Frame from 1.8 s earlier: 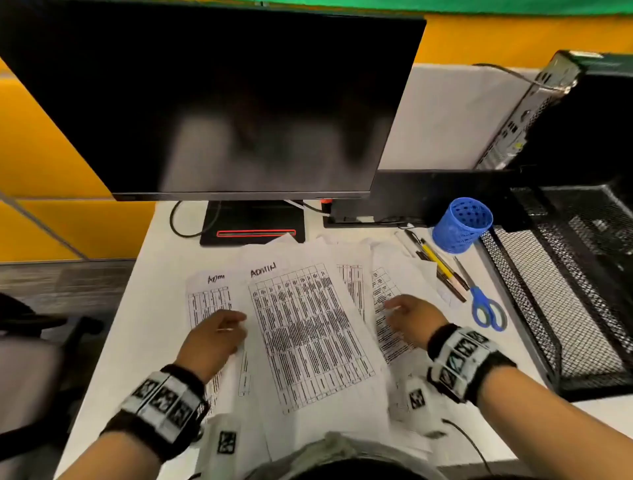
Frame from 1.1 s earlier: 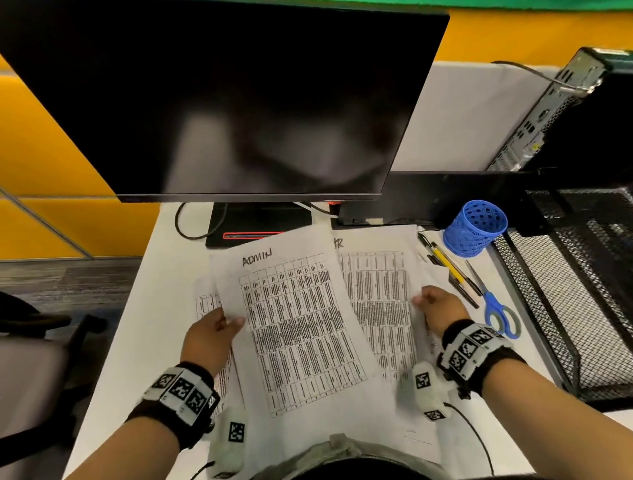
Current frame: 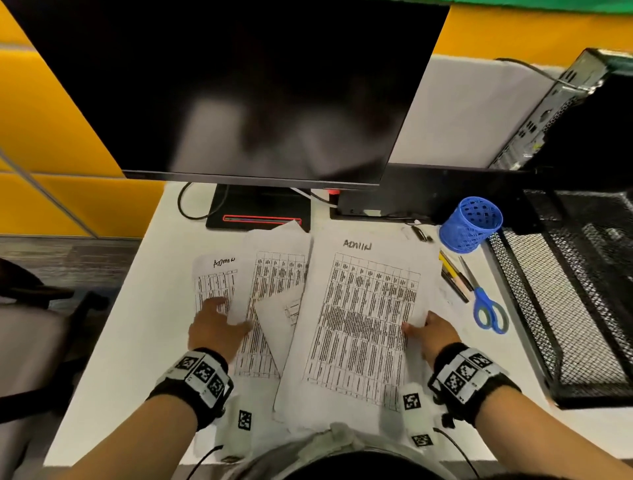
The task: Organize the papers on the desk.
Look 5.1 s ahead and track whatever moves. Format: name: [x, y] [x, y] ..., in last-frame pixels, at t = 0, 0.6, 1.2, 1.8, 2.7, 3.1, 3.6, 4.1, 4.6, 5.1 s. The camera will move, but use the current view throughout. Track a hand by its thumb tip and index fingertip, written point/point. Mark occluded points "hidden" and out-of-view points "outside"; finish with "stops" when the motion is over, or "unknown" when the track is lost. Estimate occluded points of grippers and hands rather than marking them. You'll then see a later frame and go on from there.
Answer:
paper stack headed ADMIN in black: [358, 327] [375, 339] [378, 322] [342, 324] [318, 260] [325, 257] [332, 241] [338, 245] [363, 216] hidden
left hand: [253, 321]/[227, 302] [282, 309]/[273, 282] [265, 302]/[268, 294] [236, 329]/[218, 311] [255, 271]/[261, 253] [263, 255]/[251, 231] [273, 254]/[263, 226] [274, 263]/[275, 245] [308, 259]/[320, 253] unknown
right hand: [402, 322]/[411, 319] [422, 336]/[431, 330] [425, 332]/[427, 329] [386, 316]/[384, 311] [370, 268]/[369, 244] [387, 256]/[388, 238] [376, 277]/[379, 248] [392, 275]/[390, 261] [441, 289]/[432, 273] unknown

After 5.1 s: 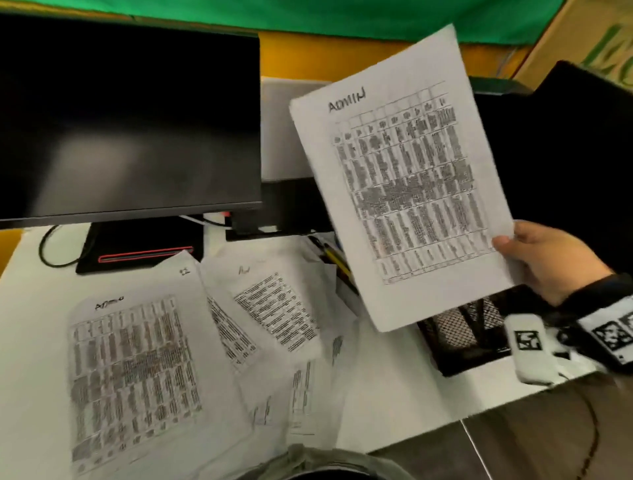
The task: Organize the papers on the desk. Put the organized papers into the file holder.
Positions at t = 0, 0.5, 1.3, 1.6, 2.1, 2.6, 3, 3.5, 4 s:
paper stack headed Admin 12: [139, 371] [139, 371] [139, 371] [139, 371] [137, 373] [132, 334] [148, 362] [143, 340] [163, 290]

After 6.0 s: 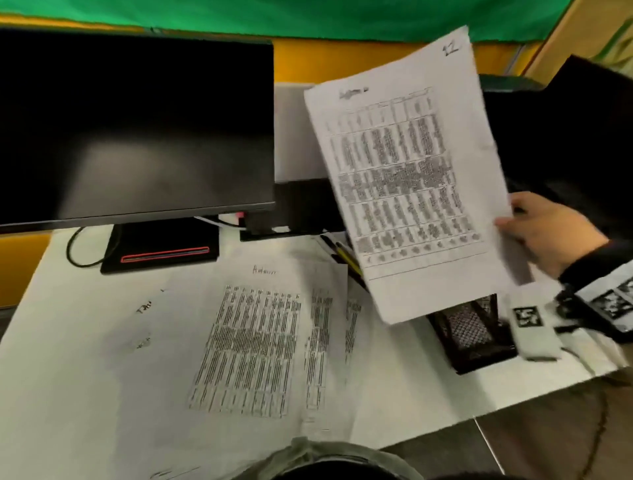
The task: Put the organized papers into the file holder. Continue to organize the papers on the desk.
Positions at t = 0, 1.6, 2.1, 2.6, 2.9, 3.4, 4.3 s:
paper stack headed Admin in gold: [249, 346] [249, 346] [257, 348] [252, 339] [235, 349] [234, 358] [233, 347]

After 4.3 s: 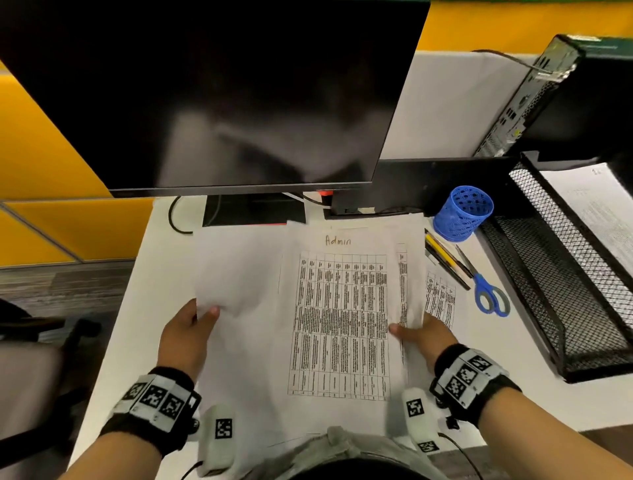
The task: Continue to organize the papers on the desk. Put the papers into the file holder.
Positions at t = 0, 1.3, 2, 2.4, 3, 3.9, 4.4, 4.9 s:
paper stack headed Admin in gold: [331, 325] [348, 243] [353, 251] [341, 232] hidden hidden [623, 240] [623, 240]
left hand: [216, 307]/[220, 299] [274, 249]/[285, 239] [293, 270]/[294, 251] [292, 245]/[283, 218] unknown
right hand: [384, 324]/[397, 323] [391, 266]/[394, 237] [373, 282]/[384, 261] [414, 287]/[405, 274] unknown

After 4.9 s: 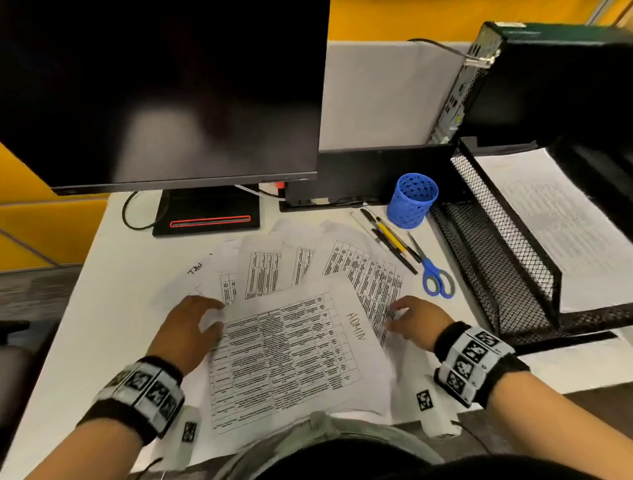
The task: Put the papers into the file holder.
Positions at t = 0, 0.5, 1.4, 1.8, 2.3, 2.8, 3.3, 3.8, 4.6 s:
paper stack headed ADMIN in gold capitals: [285, 354] [278, 361] [270, 284] [267, 308] [274, 307] [256, 313] [275, 237] [260, 231] [269, 226]
left hand: [218, 326]/[225, 313] [224, 326]/[225, 327] [205, 280]/[193, 262] [219, 302]/[218, 275] [225, 317]/[231, 305] [194, 271]/[204, 256] [211, 209]/[195, 181] [184, 203]/[195, 190] [212, 231]/[198, 207]
right hand: [384, 324]/[391, 312] [390, 343]/[398, 345] [318, 291]/[310, 285] [320, 288]/[320, 265] [371, 312]/[379, 300] [372, 279]/[371, 272] [333, 229]/[337, 210] [340, 221]/[331, 199] [329, 240]/[333, 212]

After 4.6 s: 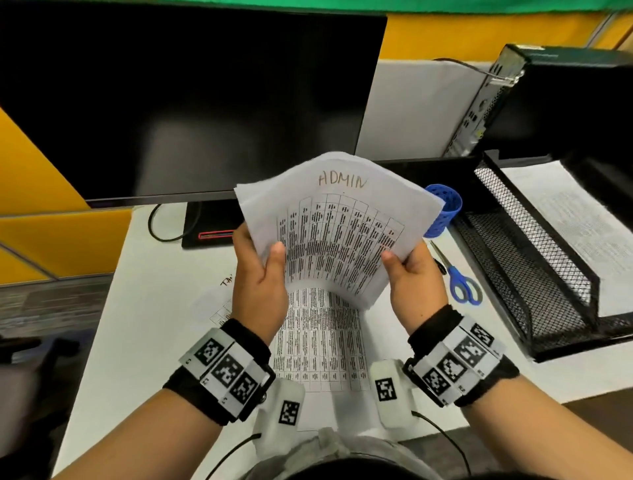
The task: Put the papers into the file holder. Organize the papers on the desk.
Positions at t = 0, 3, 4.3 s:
paper stack headed ADMIN in gold capitals: [334, 238] hidden [519, 269]
paper stack headed ADMIN in gold capitals: [321, 336] [321, 336] [303, 331]

